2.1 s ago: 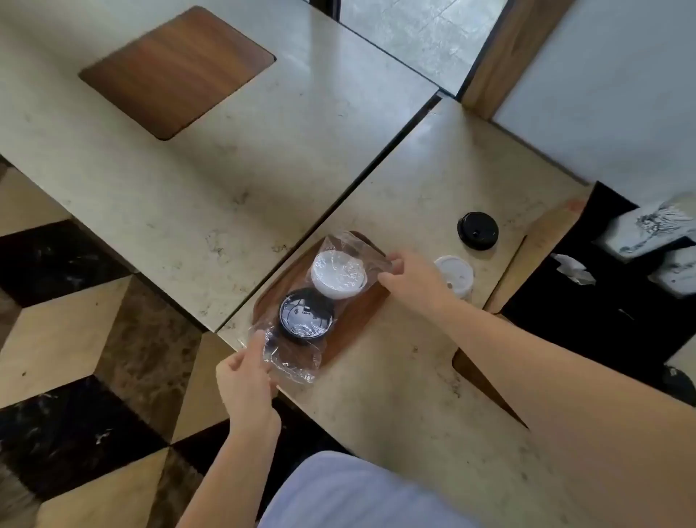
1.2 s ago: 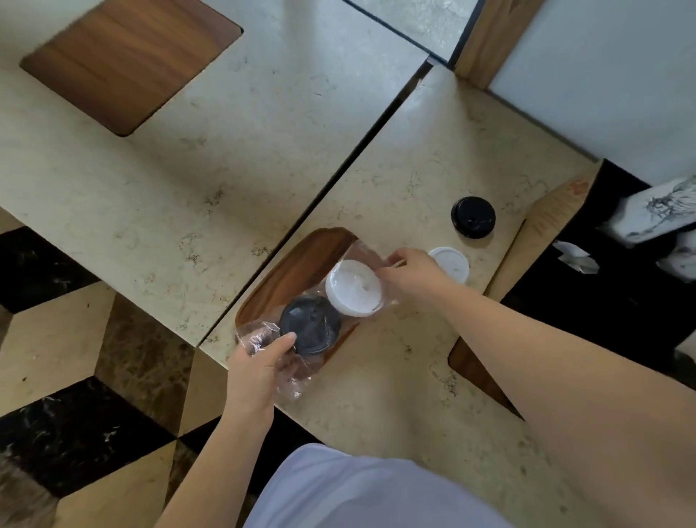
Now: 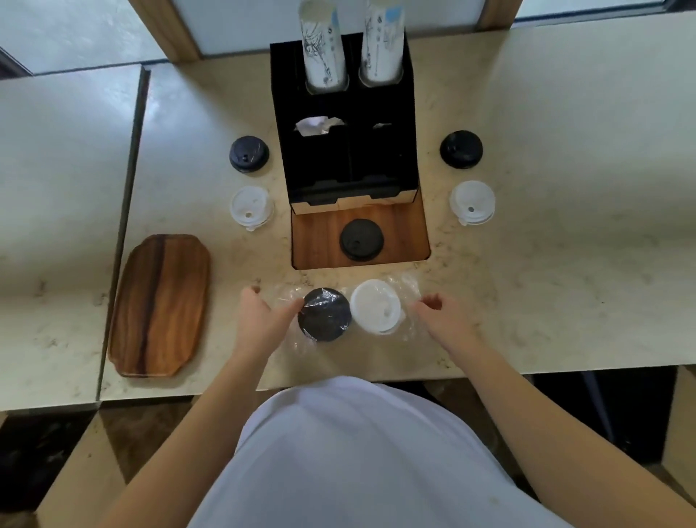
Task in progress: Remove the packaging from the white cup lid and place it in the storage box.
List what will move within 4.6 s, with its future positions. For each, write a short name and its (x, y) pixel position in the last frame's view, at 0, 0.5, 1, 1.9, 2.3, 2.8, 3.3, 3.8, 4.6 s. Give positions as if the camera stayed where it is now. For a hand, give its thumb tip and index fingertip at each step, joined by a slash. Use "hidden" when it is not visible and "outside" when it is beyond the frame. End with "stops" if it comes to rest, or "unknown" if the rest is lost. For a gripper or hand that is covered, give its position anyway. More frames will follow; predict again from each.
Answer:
clear plastic bag: (349, 311) (349, 308) (345, 310) (342, 312) (342, 313) (349, 316) (366, 318) (344, 321) (346, 321)
white cup lid: (377, 306) (379, 310) (377, 310) (382, 309) (381, 308) (381, 312) (376, 313) (368, 316) (363, 317)
black cup lid: (324, 314) (315, 309) (310, 317) (310, 317) (310, 317) (310, 317) (310, 317) (324, 326) (320, 326)
left hand: (301, 299)/(263, 292) (377, 343)/(370, 280) (381, 341)/(362, 289) (391, 329)/(376, 281) (388, 330)/(374, 279) (388, 329)/(373, 281) (389, 342)/(366, 276) (337, 355)/(331, 295) (329, 350)/(325, 300)
right hand: (411, 302)/(418, 303) (403, 306)/(421, 307) (395, 296)/(403, 307) (390, 285)/(399, 293) (396, 295)/(401, 301) (413, 306)/(415, 314) (440, 300)/(443, 303) (409, 309)/(404, 314) (377, 325)/(387, 326)

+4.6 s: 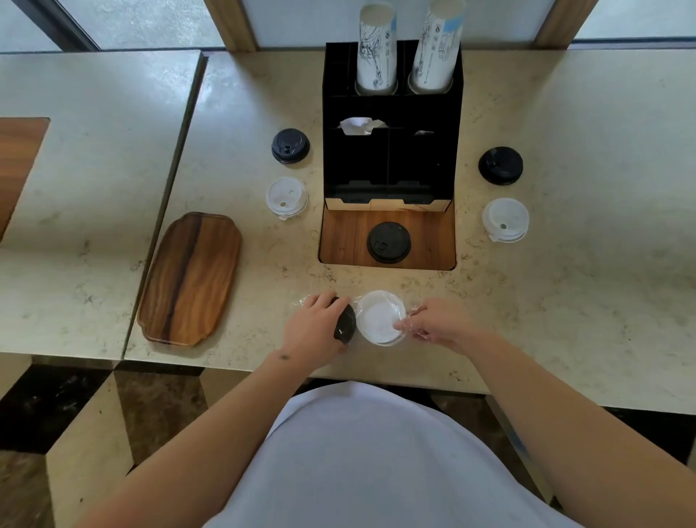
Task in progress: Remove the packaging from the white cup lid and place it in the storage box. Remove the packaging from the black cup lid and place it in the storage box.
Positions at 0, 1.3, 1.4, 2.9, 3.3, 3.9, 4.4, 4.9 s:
clear plastic bag: (364, 319) (379, 282) (377, 280) (380, 282) (384, 290) (388, 296) (363, 286) (343, 276)
white cup lid: (382, 318) (417, 175) (412, 179) stops
black cup lid: (339, 320) (347, 289) (347, 288) (344, 288) (357, 297) (364, 299) (358, 285) (352, 279)
left hand: (345, 344)/(346, 295) (350, 305)/(357, 265) (350, 306)/(357, 265) (348, 321)/(333, 257) (355, 325)/(347, 277) (365, 327)/(356, 273) (321, 274)/(314, 285) (299, 288)/(306, 291)
right hand: (394, 328)/(404, 330) (408, 198)/(413, 170) (407, 200)/(410, 173) (449, 287)/(438, 283) (402, 295)/(400, 297) (380, 303)/(386, 307) (375, 287)/(375, 290) (373, 276)/(371, 278)

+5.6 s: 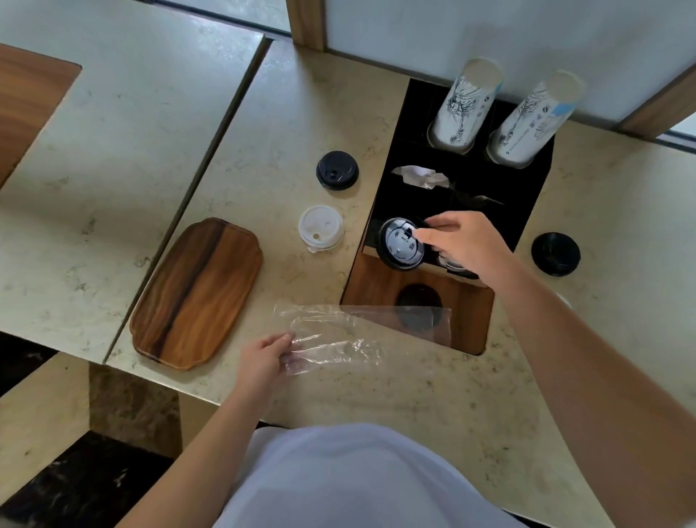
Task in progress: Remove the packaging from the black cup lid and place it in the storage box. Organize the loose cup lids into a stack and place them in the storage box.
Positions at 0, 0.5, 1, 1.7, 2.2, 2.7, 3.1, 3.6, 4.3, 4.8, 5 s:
clear plastic bag: (361, 343) (361, 361) (363, 363) (357, 359) (275, 339) (263, 325) stops
black cup lid: (419, 307) (419, 307) (419, 307) (419, 307) (419, 307) (419, 307) (419, 307) (419, 307) (425, 306) (457, 303) (486, 287)
left hand: (290, 340)/(296, 338) (295, 340)/(301, 341) (296, 339)/(299, 341) (286, 354)/(293, 353) (227, 411)/(228, 410) (207, 399)/(203, 413) (281, 339)/(268, 371) (389, 310)/(387, 295) (410, 308)/(400, 302) (442, 268)/(466, 282) (480, 254)/(503, 261)
right hand: (414, 231)/(423, 222) (401, 240)/(408, 215) (409, 244)/(403, 240) (416, 378)/(415, 378) (332, 302)/(327, 296) (298, 292)/(309, 253) (394, 350)/(393, 344) (444, 329)/(453, 310) (435, 311)/(444, 295) (490, 303)/(466, 291) (511, 288)/(499, 269)

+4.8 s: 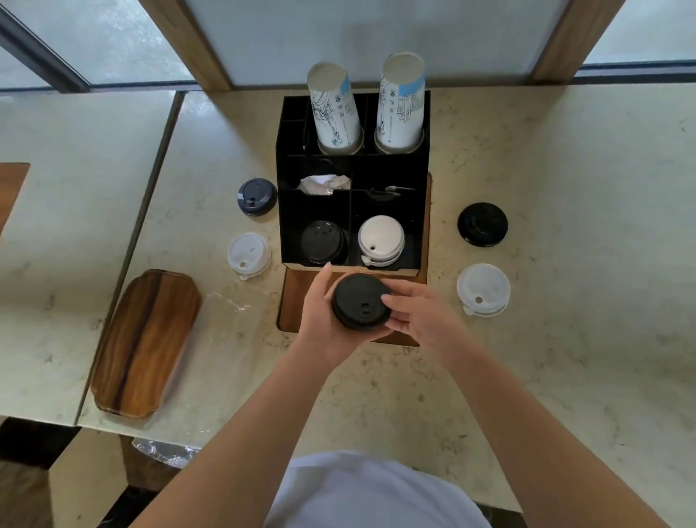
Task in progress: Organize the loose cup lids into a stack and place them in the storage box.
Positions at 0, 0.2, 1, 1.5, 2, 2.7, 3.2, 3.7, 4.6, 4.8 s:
black cup lid: (361, 300) (382, 278) (416, 256) (403, 278) (340, 353) (233, 354) (216, 318) (215, 288) (239, 317) (251, 343)
black cup lid: (482, 224) (482, 224) (472, 222) (459, 239) (340, 348) (234, 344) (213, 310) (215, 281) (243, 311) (256, 338)
black cup lid: (257, 197) (257, 197) (257, 197) (257, 197) (257, 197) (257, 197) (257, 197) (251, 199) (225, 303) (240, 335)
left hand: (338, 269)/(373, 277) (366, 248)/(398, 248) (407, 228)/(436, 232) (403, 246)/(430, 252) (345, 296)/(385, 318) (210, 311)/(272, 315) (202, 282)/(236, 277) (191, 269)/(214, 252) (214, 282)/(252, 278) (225, 301)/(272, 302)
right hand: (380, 295)/(373, 286) (406, 273)/(391, 257) (461, 241)/(491, 203) (448, 278)/(488, 197) (352, 392)/(330, 285) (235, 380)/(212, 317) (202, 335)/(190, 272) (251, 214)/(250, 181) (212, 340)/(221, 266) (227, 378)/(231, 295)

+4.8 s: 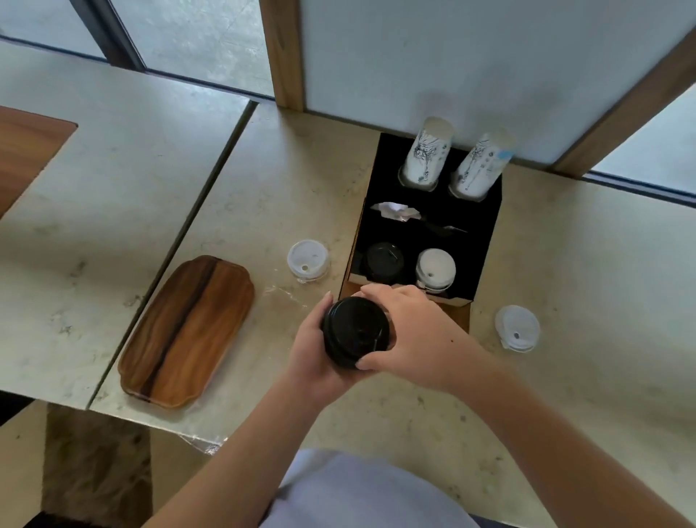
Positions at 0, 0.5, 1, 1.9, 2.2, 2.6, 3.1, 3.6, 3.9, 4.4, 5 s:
black cup lid: (384, 261) (384, 261) (384, 261) (397, 264) (396, 264) (396, 262) (397, 251) hidden hidden hidden hidden
black cup lid: (352, 339) (379, 367) (395, 328) (426, 308) (424, 314) (423, 317) (430, 281) (386, 254) (380, 262) (380, 266) (388, 261)
black cup lid: (355, 334) (382, 360) (397, 324) (428, 305) (427, 311) (426, 314) (433, 278) (387, 251) (380, 259) (381, 263) (389, 258)
black cup lid: (358, 327) (390, 354) (403, 319) (435, 300) (433, 307) (431, 310) (436, 274) (389, 248) (382, 256) (382, 260) (391, 256)
left hand: (337, 294)/(375, 304) (391, 320)/(416, 331) (405, 291)/(425, 304) (398, 278)/(382, 248) (380, 274)/(396, 240) (386, 280)/(385, 247) (387, 262)/(384, 262) (383, 258)/(376, 262) (372, 269)/(366, 263) (375, 270)/(367, 255) (396, 272)/(395, 249)
right hand: (356, 363)/(357, 289) (392, 397)/(385, 329) (391, 356)/(400, 294) (426, 311)/(439, 283) (426, 317)/(437, 289) (426, 318)/(436, 290) (425, 290)/(439, 253) (382, 260)/(396, 223) (377, 271)/(393, 234) (383, 279)/(391, 237) (398, 275)/(404, 235)

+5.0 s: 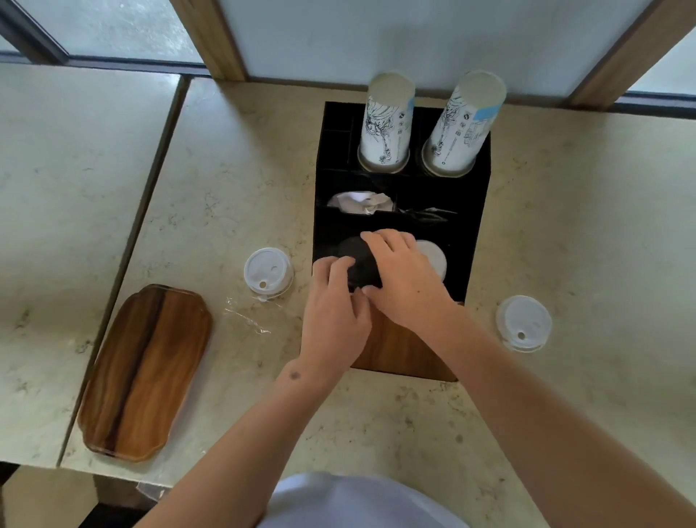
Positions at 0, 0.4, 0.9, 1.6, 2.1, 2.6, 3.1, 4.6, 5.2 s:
white cup lid: (524, 323) (517, 320) (453, 379) (272, 361) (254, 352) (257, 361) (319, 399) (433, 317) (417, 264)
white cup lid: (268, 271) (268, 271) (268, 271) (268, 271) (266, 275) (229, 328) (318, 387) (437, 312) (420, 256)
left hand: (357, 291)/(353, 261) (415, 363)/(422, 335) (433, 337)/(445, 359) (254, 328)/(291, 330) (230, 324)/(259, 323) (231, 316)/(273, 310) (316, 336)/(363, 345) (424, 316)/(414, 312) (406, 243)/(414, 256)
right hand: (366, 286)/(368, 236) (489, 338)/(540, 296) (434, 392)/(471, 325) (260, 321)/(272, 292) (268, 291)/(249, 259) (219, 367)/(222, 287) (306, 420)/(303, 344) (418, 348)/(440, 276) (406, 287)/(430, 232)

